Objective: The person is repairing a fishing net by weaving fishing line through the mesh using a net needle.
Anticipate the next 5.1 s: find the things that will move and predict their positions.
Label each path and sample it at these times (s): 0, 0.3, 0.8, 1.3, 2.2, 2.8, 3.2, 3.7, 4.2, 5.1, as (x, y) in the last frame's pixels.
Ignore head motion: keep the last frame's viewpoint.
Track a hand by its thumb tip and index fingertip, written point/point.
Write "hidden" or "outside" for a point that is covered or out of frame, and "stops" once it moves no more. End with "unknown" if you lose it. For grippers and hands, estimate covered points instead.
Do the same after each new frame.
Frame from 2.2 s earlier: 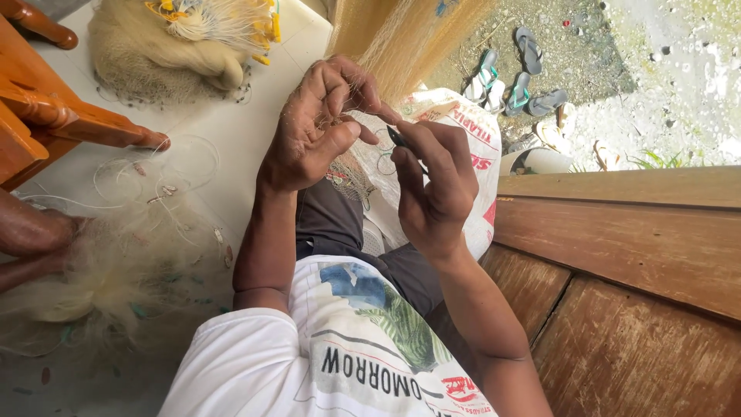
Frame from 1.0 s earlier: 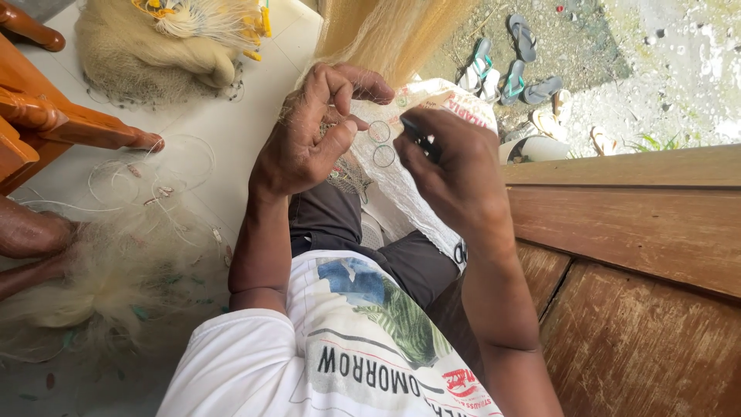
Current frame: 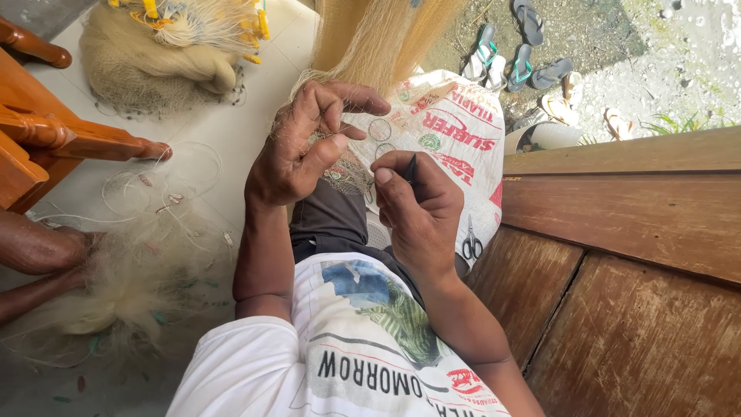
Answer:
black net needle: (410, 174) (410, 184) (391, 183) (374, 180) (387, 165) (432, 140) (429, 131) (395, 144) (397, 147) (372, 173)
golden fishing net: (362, 67) (366, 69) (363, 64) (361, 68) (361, 68) (354, 66) (357, 63) (365, 68) (361, 66) (387, 36)
left hand: (338, 143)/(329, 129) (334, 144)/(322, 132) (334, 143)/(309, 125) (356, 133)/(300, 113) (353, 120)/(305, 109) (339, 125)/(296, 110) (328, 114)/(296, 106) (328, 98)/(331, 64) (331, 101)/(323, 83) (306, 108)/(300, 94)
right hand: (384, 177)/(378, 166) (386, 187)/(382, 180) (366, 183)/(362, 173) (347, 180)/(343, 170) (364, 162)/(360, 155) (397, 139)/(398, 132) (391, 136)/(391, 125) (367, 153)/(364, 139) (373, 156)/(367, 139) (352, 177)/(339, 158)

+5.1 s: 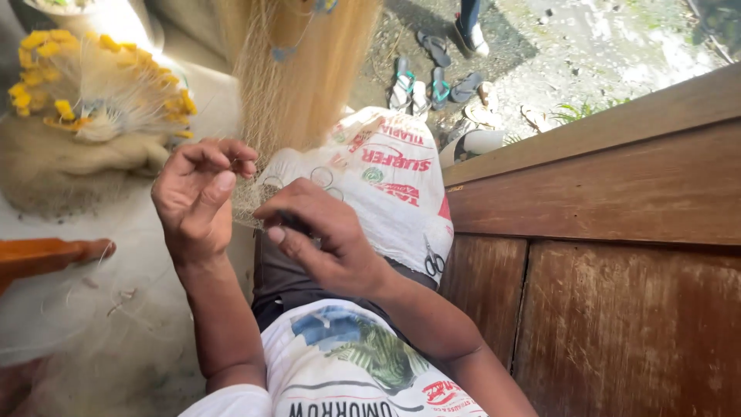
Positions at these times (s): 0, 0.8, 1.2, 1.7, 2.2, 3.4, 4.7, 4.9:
black net needle: (289, 221) (315, 165) (328, 137) (376, 149) (294, 160) (252, 185) (290, 181) hidden
golden fishing net: (289, 104) (259, 108) (252, 114) (260, 116) (257, 116) (256, 122) (265, 125) (259, 128)
left hand: (230, 176)/(223, 165) (265, 183)/(248, 163) (244, 164)/(239, 162) (246, 164)/(227, 169) (245, 169)/(227, 171) (256, 184)/(248, 177) (248, 198)/(240, 190) (250, 205)/(248, 196)
right hand: (272, 229)/(258, 215) (228, 221)/(197, 195) (318, 149)/(300, 124) (375, 158)/(352, 136) (296, 158)/(278, 150) (251, 186)/(243, 175) (290, 189)/(299, 166) (285, 203)/(286, 176)

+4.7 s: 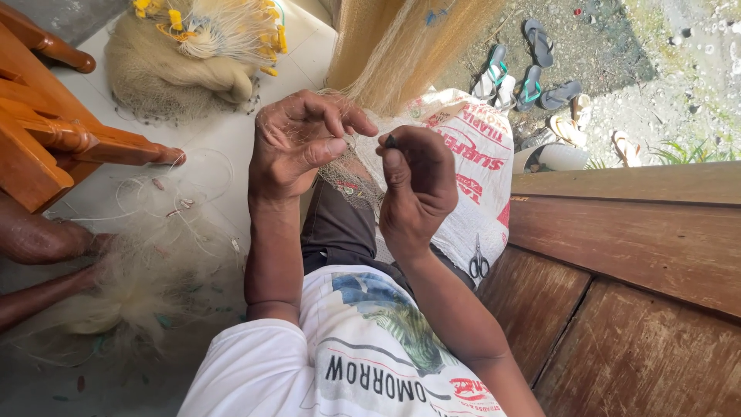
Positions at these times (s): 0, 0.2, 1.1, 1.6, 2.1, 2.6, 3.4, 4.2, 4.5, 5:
black net needle: (389, 142) hidden hidden (431, 221) (417, 228) (406, 244) (399, 270) (409, 239) (419, 237) (429, 218)
golden fishing net: (382, 75) (378, 77) (366, 79) (372, 82) (373, 84) (377, 84) (397, 82) (447, 48) (450, 49) (456, 52)
left hand: (344, 149)/(336, 139) (347, 158)/(345, 147) (277, 189)/(335, 154) (251, 205)/(353, 152) (224, 214)/(362, 150) (218, 203)/(365, 160) (312, 194)/(374, 155) (352, 167)/(403, 149) (372, 148)/(396, 123) (399, 123)/(406, 93)
right hand: (386, 151)/(403, 128) (382, 164)/(392, 136) (481, 281)/(488, 256) (403, 202)/(407, 181) (393, 210)/(389, 197) (385, 227)/(383, 218) (383, 256)/(377, 254) (399, 226)/(391, 224) (410, 222)/(398, 218) (420, 195)/(414, 192)

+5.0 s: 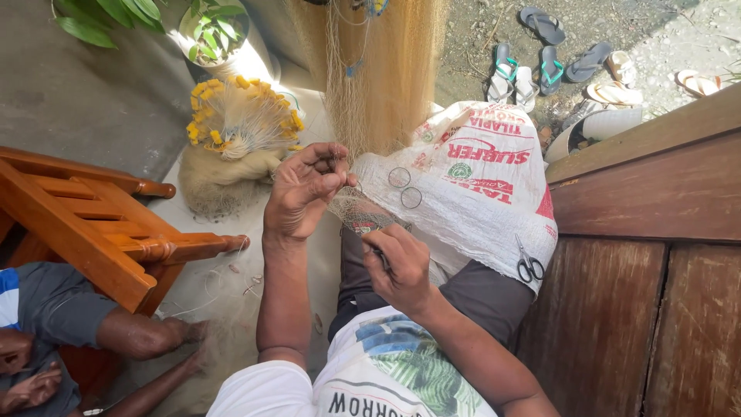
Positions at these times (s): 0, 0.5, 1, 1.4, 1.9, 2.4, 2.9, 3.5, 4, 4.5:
black net needle: (381, 257) (383, 247) (380, 244) (331, 228) (316, 152) (373, 182) (327, 186) (330, 183) (339, 209) (348, 233)
golden fishing net: (368, 104) (362, 109) (350, 104) (350, 102) (333, 104) (315, 108) (299, 117) (290, 121) (292, 116) (290, 114)
left hand: (338, 179)/(343, 150) (331, 178)/(333, 177) (336, 183)/(337, 180) (345, 185)/(345, 183) (333, 190)/(336, 188) (306, 173)/(310, 173) (309, 185)/(315, 183) (317, 188)/(320, 186) (332, 187)/(334, 184) (324, 184)/(324, 185)
right hand: (366, 239)/(360, 238) (370, 236)/(362, 233) (362, 236)/(354, 232) (309, 220)/(299, 214) (302, 165)/(294, 167) (376, 187)/(356, 163) (332, 192)/(334, 178) (342, 185)/(343, 169) (316, 183)/(315, 172) (349, 222)/(357, 201)

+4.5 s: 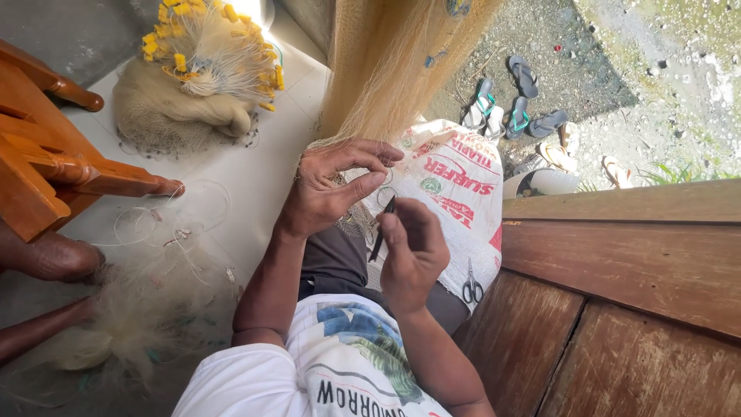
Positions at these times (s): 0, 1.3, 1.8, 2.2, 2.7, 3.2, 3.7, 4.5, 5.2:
black net needle: (382, 229) (443, 239) (411, 251) (395, 270) (395, 279) (426, 228) (388, 244) (352, 189) (337, 184)
small black-handled scissors: (471, 285) (471, 285) (471, 285) (471, 285) (471, 285) (471, 285) (471, 285) (471, 285) (485, 250)
golden fishing net: (376, 93) (356, 98) (361, 99) (361, 109) (358, 108) (387, 94) (391, 91) (382, 85) (402, 111)
left hand: (386, 176)/(386, 177) (381, 189)/(381, 195) (380, 191)/(380, 197) (389, 208)/(384, 215) (387, 206)/(380, 219) (342, 162)/(343, 157) (347, 171)/(329, 162) (354, 183)/(323, 179) (332, 183)/(294, 166)
right hand: (388, 219)/(399, 199) (424, 232)/(426, 219) (395, 236)/(389, 227) (385, 253)/(374, 246) (380, 259)/(373, 253) (414, 215)/(407, 203) (386, 246)/(389, 219) (385, 219)/(387, 207) (483, 259)/(486, 247)

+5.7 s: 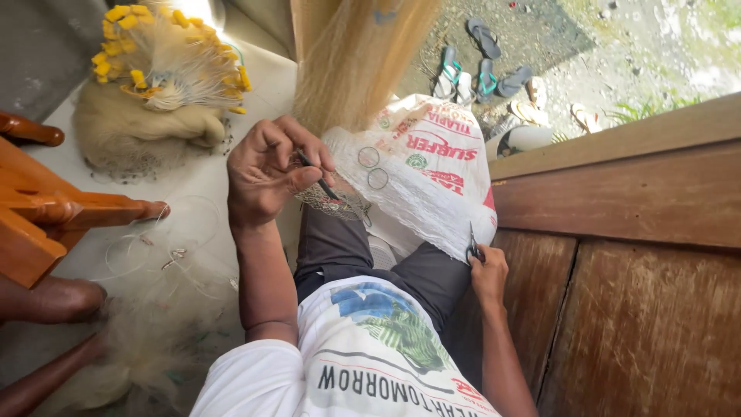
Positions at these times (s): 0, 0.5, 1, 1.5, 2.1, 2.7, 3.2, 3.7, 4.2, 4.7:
black net needle: (318, 178) (292, 179) (274, 172) (273, 182) (272, 179) (277, 182) (278, 186) (277, 185) (270, 160) (306, 150)
small black-handled scissors: (474, 247) (487, 204) (421, 167) (364, 87) (347, 91) (348, 93) (351, 95) (359, 98) (472, 217) (461, 223)
golden fishing net: (342, 90) (322, 85) (316, 71) (308, 73) (309, 71) (309, 71) (307, 73) (302, 75) (328, 74) (368, 65)
left hand: (318, 167)/(283, 170) (286, 168)/(258, 163) (264, 154)/(239, 154) (265, 166)/(241, 162) (263, 166)/(238, 161) (268, 172)/(243, 167) (274, 179)/(243, 172) (274, 176)/(246, 172) (263, 144)/(239, 143) (297, 124)/(267, 125)
right hand: (470, 260)/(478, 247) (471, 217)/(492, 189) (415, 193)/(427, 141) (365, 87)/(343, 91) (353, 90)/(324, 90) (353, 90)/(324, 90) (358, 91)/(328, 93) (376, 95)/(338, 98) (470, 221)/(473, 207) (463, 231)/(464, 227)

